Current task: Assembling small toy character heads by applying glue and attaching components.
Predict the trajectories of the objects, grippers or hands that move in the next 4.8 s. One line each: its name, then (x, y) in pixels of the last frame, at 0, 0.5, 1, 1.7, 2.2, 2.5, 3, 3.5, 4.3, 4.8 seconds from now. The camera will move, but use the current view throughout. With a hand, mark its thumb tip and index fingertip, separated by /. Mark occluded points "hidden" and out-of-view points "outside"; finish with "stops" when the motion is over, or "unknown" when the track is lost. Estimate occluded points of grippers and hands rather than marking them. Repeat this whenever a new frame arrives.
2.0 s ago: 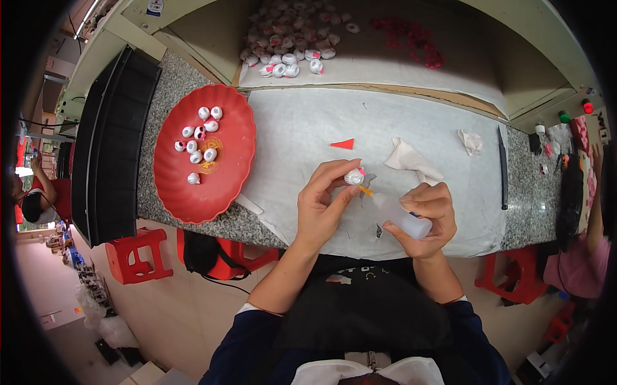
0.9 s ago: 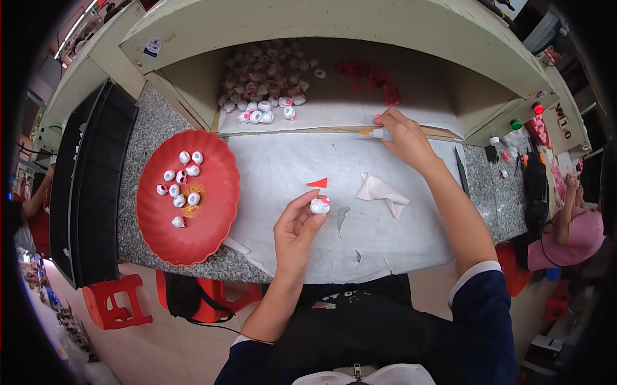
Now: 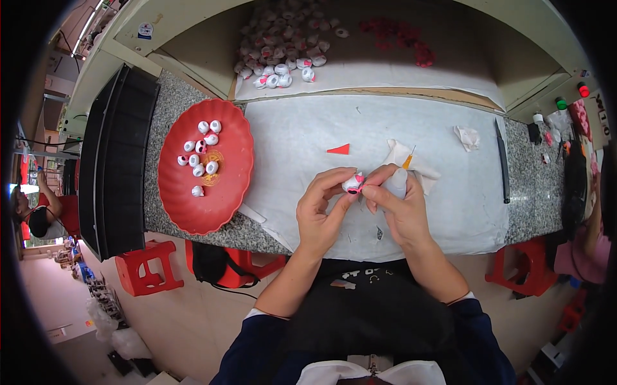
translucent glue bottle with orange nozzle: (397, 182) (393, 191) (396, 193) (402, 198) (428, 167) (416, 183) (419, 172) (405, 207) (402, 213) (397, 215)
white toy head with pink bow: (353, 183) (358, 186) (368, 193) (375, 196) (201, 207) stops
white toy head with pink bow: (341, 33) (341, 33) (341, 33) (341, 33) (341, 33) (343, 66) (343, 149) (339, 176) (342, 178) (344, 180)
tiny pink toy sunglasses: (355, 191) (356, 195) (364, 202) hidden hidden hidden hidden hidden hidden hidden
left hand: (355, 195)/(350, 173) (351, 201)/(350, 178) (357, 206)/(361, 186) (362, 212)/(367, 193) (280, 115)/(267, 87) (341, 37)/(345, 25) (347, 156)/(349, 136) (343, 188)/(333, 163) unknown
right hand: (368, 191)/(373, 187) (364, 201)/(371, 172) (367, 207)/(365, 186) (370, 210)/(372, 192) (406, 178)/(434, 134) (403, 193)/(419, 170) (414, 183)/(414, 155) (384, 221)/(415, 198) (380, 224)/(408, 204) (373, 226)/(403, 206)

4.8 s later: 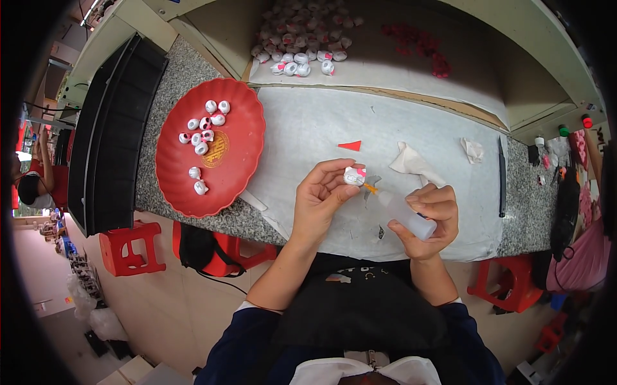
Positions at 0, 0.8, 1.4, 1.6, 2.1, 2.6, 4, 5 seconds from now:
translucent glue bottle with orange nozzle: (407, 215) (406, 212) (422, 52) (418, 50) (446, 171) (408, 193) (405, 194) (417, 185)
white toy head with pink bow: (355, 175) (355, 176) (347, 173) (354, 176) (351, 172) (358, 181) (374, 195) (213, 131)
tiny pink toy sunglasses: hidden hidden hidden hidden (411, 177) (365, 195) (372, 202) (213, 133)
left hand: (357, 189)/(350, 161) (358, 189)/(354, 166) (350, 186)/(343, 162) (356, 188)/(350, 163) (354, 186)/(346, 160) (358, 195)/(356, 171) (371, 206)/(374, 183) (335, 39)/(339, 33)
right hand: (381, 223)/(415, 206) (383, 219)/(414, 204) (421, 57)/(420, 43) (409, 52)/(405, 39) (415, 178)/(423, 173) (377, 199)/(380, 194) (375, 205)/(378, 187) (408, 197)/(416, 176)

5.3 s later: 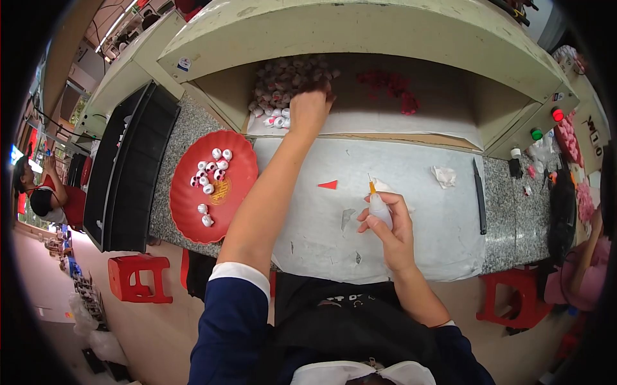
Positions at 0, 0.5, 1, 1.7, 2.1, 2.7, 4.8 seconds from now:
translucent glue bottle with orange nozzle: (379, 209) (403, 201) (374, 232) (376, 233) (375, 235) (371, 235) (376, 220)
left hand: (331, 100)/(330, 89) (333, 215)/(332, 199) (334, 219)/(327, 197) (335, 220)/(329, 198) (338, 222)/(333, 200) (339, 221)/(337, 200) (340, 225)/(337, 205)
right hand: (372, 220)/(375, 199) (395, 209)/(412, 194) (356, 245)/(387, 227) (357, 243)/(386, 228) (354, 246)/(382, 227) (351, 246)/(376, 226) (350, 224)/(356, 217)

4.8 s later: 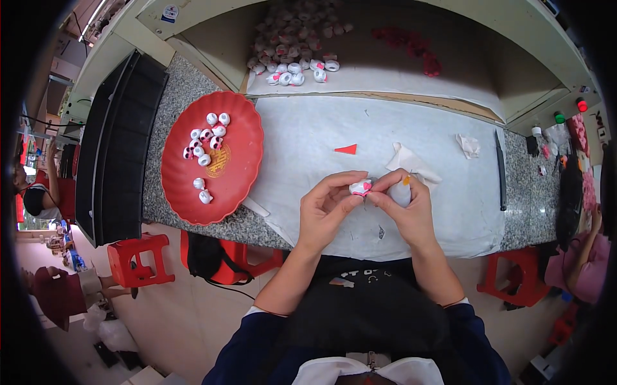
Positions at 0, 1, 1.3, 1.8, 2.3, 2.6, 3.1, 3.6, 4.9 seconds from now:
translucent glue bottle with orange nozzle: (400, 192) (397, 202) (398, 201) (407, 205) (513, 303) (531, 319) (451, 198) (437, 174) (405, 211)
white toy head with pink bow: (360, 187) (370, 196) (373, 197) (383, 202) (215, 155) stops
white toy head with pink bow: hidden hidden hidden hidden hidden hidden (364, 121) (345, 177) (352, 178)
left hand: (360, 199)/(357, 175) (358, 204)/(361, 185) (362, 208)/(364, 185) (368, 216)/(372, 198) (302, 93)/(296, 71) (334, 58)/(327, 48) (358, 118)/(367, 107) (346, 185)/(339, 162) (353, 192)/(346, 165)
right hand: (371, 197)/(377, 188) (367, 211)/(368, 188) (371, 207)/(371, 186) (377, 215)/(378, 195) (494, 350)/(511, 306) (524, 366)/(527, 366) (450, 212)/(450, 173) (430, 179)/(444, 162) (379, 225)/(412, 204)

